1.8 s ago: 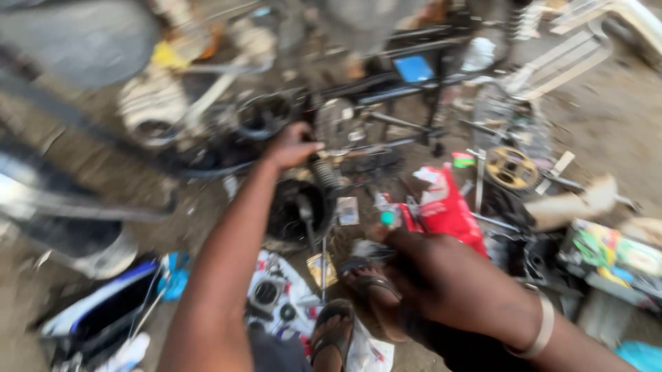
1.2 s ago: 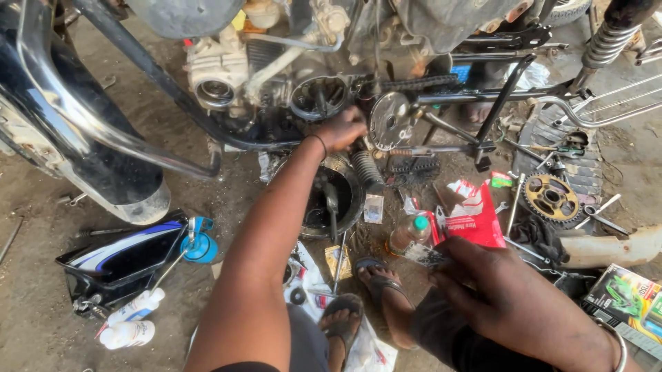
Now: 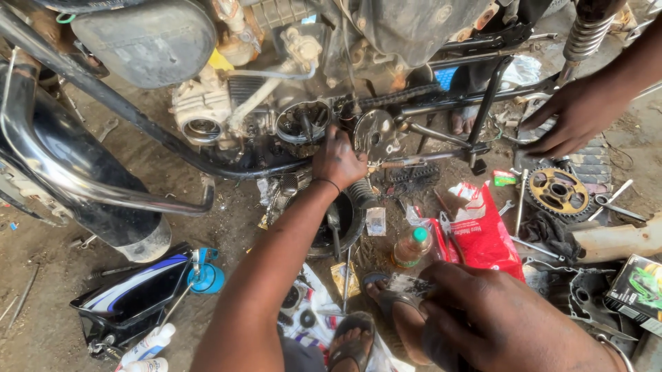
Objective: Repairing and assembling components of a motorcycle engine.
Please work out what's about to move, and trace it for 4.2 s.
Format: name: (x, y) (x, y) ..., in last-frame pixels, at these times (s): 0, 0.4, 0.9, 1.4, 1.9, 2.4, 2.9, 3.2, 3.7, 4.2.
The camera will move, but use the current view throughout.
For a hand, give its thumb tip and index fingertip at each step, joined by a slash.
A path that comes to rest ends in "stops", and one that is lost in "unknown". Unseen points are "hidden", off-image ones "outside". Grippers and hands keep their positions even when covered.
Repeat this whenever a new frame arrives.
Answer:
round metal stator plate with coils: (375, 134) (370, 139) (369, 140) (370, 135) (371, 138) (373, 138) (372, 134) (374, 135) (339, 139) (334, 140)
orange hacksaw blade scraper: (420, 289) (425, 290) (432, 291) (451, 294) (457, 294) (461, 296) (455, 291) (456, 292) (445, 284) (365, 142)
left hand: (360, 155)/(340, 139) (341, 155)/(329, 149) (332, 149)/(333, 139) (350, 157)/(346, 149) (352, 156)/(345, 156) (350, 158)/(346, 155) (351, 154)/(347, 155) (353, 154)/(343, 131) (343, 152)/(330, 134) (333, 164)/(320, 129)
right hand: (431, 317)/(427, 294) (441, 317)/(431, 288) (448, 322)/(428, 281) (453, 318)/(450, 297) (455, 316)/(450, 297) (454, 319)/(452, 299) (453, 317)/(445, 291) (454, 313)/(449, 291) (444, 305)/(432, 274) (383, 158)/(373, 139)

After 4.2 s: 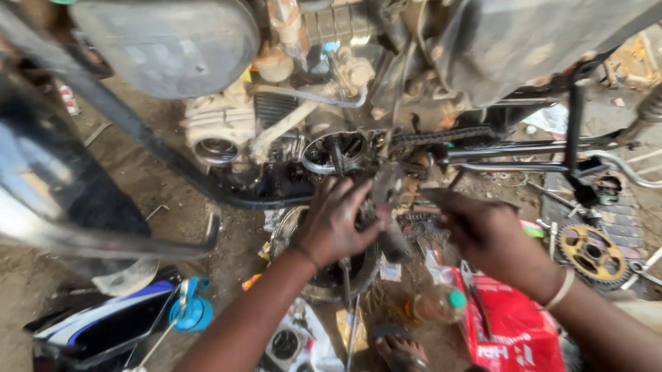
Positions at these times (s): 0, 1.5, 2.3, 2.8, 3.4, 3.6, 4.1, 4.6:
round metal stator plate with coils: (385, 193) (397, 195) (395, 191) (398, 188) (390, 189) stops
orange hacksaw blade scraper: (426, 204) (408, 210) hidden hidden hidden (422, 194) (440, 196) (426, 199)
left hand: (381, 221)/(369, 179) (407, 234)/(394, 194) (403, 227)/(388, 198) (402, 229)/(389, 198) (402, 229)/(382, 196) (397, 228)/(381, 195) stops
right hand: (448, 228)/(436, 201) (412, 220)/(409, 205) (405, 200)/(405, 177) (410, 209)/(407, 184) (399, 201)/(398, 176) (399, 214)/(398, 190) (394, 219)/(393, 196) (389, 215)/(391, 190)

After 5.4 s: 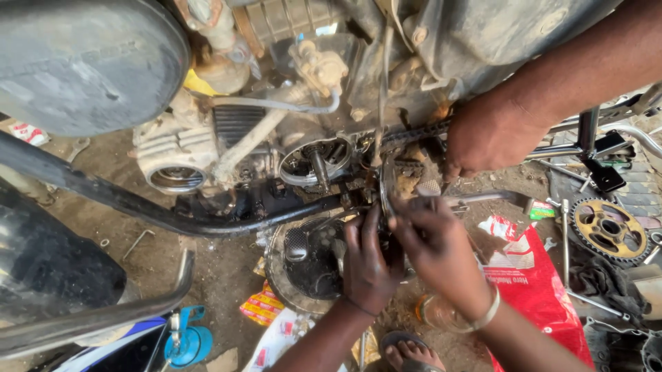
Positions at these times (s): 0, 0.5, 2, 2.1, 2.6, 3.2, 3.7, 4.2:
orange hacksaw blade scraper: hidden hidden (432, 212) (424, 206) (408, 199) (421, 218) hidden hidden
left hand: (397, 233)/(373, 205) (408, 235)/(379, 203) (407, 236)/(382, 205) stops
right hand: (393, 225)/(392, 202) (402, 217)/(399, 199) (409, 211)/(407, 193) (404, 208)/(405, 190) (401, 217)/(409, 194) (413, 221)/(407, 198) (410, 216)/(406, 199) (409, 199)/(404, 183)

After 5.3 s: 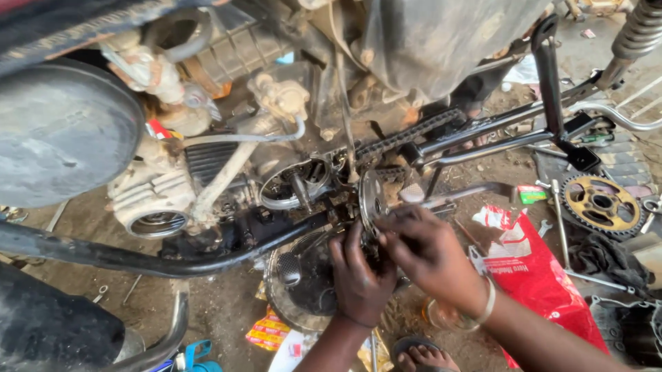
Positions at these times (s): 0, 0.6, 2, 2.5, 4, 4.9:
round metal stator plate with coils: (372, 204) (371, 204) (369, 211) (341, 236) (336, 243) (334, 244)
orange hacksaw blade scraper: hidden hidden (408, 236) (448, 280) (473, 265) (402, 283)
left hand: (388, 246)/(355, 221) (383, 250)/(356, 223) (377, 253)/(355, 227) (311, 243)/(299, 234) (298, 230)/(332, 222) (319, 223)/(349, 225)
right hand: (388, 238)/(377, 222) (381, 220)/(376, 204) (396, 198)/(391, 188) (425, 242)/(412, 245) (452, 273)/(439, 258) (352, 249)/(341, 230)

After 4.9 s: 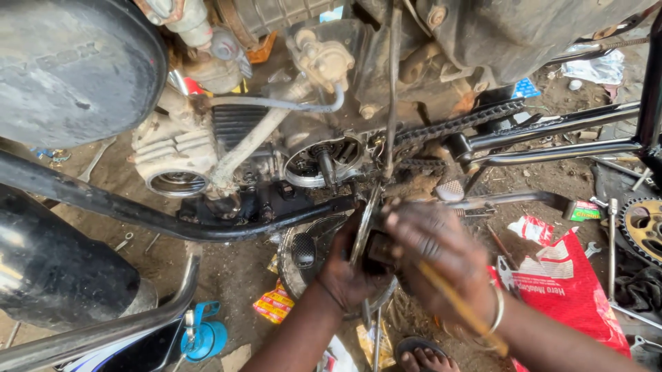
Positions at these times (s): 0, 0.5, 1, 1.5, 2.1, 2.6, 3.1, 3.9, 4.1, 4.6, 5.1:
orange hacksaw blade scraper: (447, 291) (457, 233) (462, 235) (467, 230) (472, 227) (473, 217) (472, 239) (474, 216) (476, 207) (485, 205) (452, 258)
left hand: (358, 207)/(390, 214) (367, 213)/(401, 224) (376, 211)/(409, 219) (383, 207)/(417, 215) (377, 211)/(413, 219) (378, 218)/(407, 229) (371, 217)/(403, 226) (377, 214)/(403, 226) (372, 211)/(398, 230) (367, 213)/(402, 235) (351, 220)/(397, 237)
right hand: (393, 242)/(387, 220) (393, 219)/(388, 199) (401, 216)/(393, 202) (408, 216)/(403, 200) (406, 219)/(400, 202) (408, 211)/(398, 198) (405, 220)/(395, 204) (402, 214)/(394, 199) (400, 215)/(390, 202) (409, 213)/(397, 202) (382, 244)/(375, 225)

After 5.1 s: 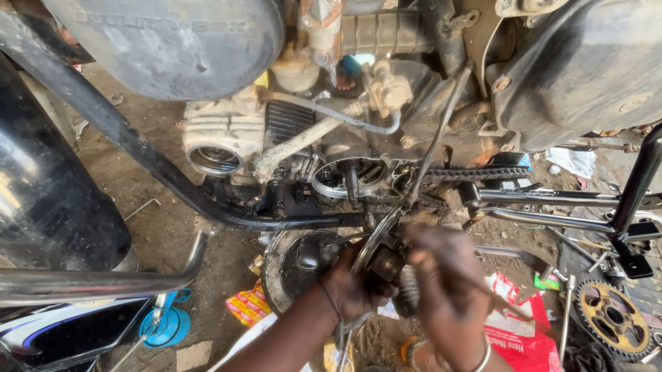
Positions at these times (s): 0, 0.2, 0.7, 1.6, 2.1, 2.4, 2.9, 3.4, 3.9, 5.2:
round metal stator plate with coils: (382, 248) (374, 239) (379, 238) (391, 252) (409, 246) (424, 249) (418, 247) (412, 236) (417, 240) (421, 245)
orange hacksaw blade scraper: (471, 281) hidden hidden (438, 370) (448, 367) (439, 363) (456, 362) (430, 331) (428, 344) (436, 355)
left hand: (359, 236)/(401, 261) (371, 234)/(399, 259) (375, 234)/(400, 257) (386, 256)/(406, 274) (419, 249)/(445, 282) (436, 245)/(466, 243) (386, 194)/(450, 234) (394, 196)/(446, 231) (398, 197)/(451, 229) (405, 198)/(452, 224)
right hand: (406, 256)/(402, 237) (389, 272)/(381, 261) (368, 292)/(364, 280) (406, 364)/(414, 327) (425, 351)/(423, 303) (407, 348)/(406, 306) (416, 348)/(413, 310) (400, 293)/(393, 262) (401, 305)/(390, 286) (420, 318)/(400, 298)

